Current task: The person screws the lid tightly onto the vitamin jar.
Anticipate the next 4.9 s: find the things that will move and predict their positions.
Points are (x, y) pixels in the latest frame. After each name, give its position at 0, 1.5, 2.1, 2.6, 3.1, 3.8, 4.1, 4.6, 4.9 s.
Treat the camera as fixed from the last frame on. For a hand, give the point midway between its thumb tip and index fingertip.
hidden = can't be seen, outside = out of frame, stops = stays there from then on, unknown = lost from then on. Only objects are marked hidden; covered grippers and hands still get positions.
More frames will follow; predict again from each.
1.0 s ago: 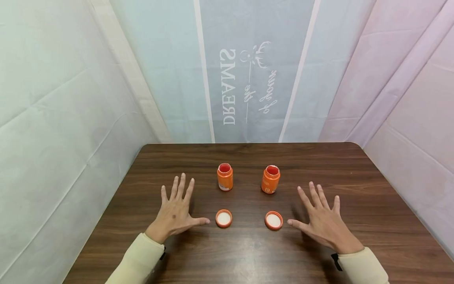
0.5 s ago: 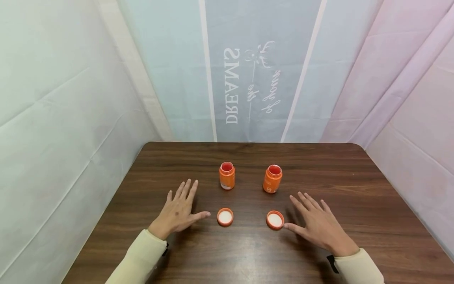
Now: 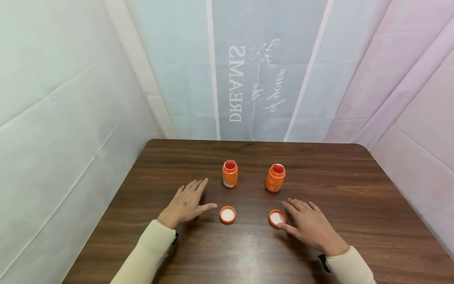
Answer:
orange vitamin jar: (230, 174) (230, 173) (230, 174) (230, 173) (230, 174) (231, 180) (231, 183) stops
left hand: (214, 193) (231, 169) (234, 170) (235, 170) (234, 171) (235, 177) (235, 180) stops
right hand: (285, 216) (236, 217) (231, 219) (229, 217) (229, 217) (233, 222) (233, 222) (235, 217) (238, 217)

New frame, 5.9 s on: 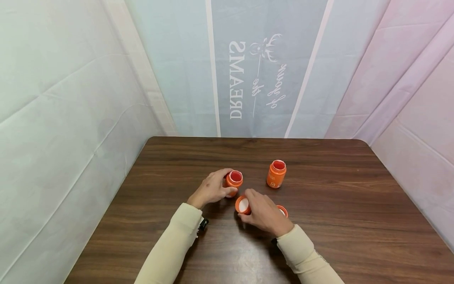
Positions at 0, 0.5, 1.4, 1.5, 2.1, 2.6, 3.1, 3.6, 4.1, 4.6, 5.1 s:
orange jar lid with white liner: (243, 205) (247, 201) (251, 196) (251, 195) (252, 189) (252, 185) (250, 182) (247, 183) (245, 183) stops
right hand: (245, 210) (249, 205) (252, 199) (253, 198) (253, 191) (253, 186) (252, 185) (249, 185) (247, 185) stops

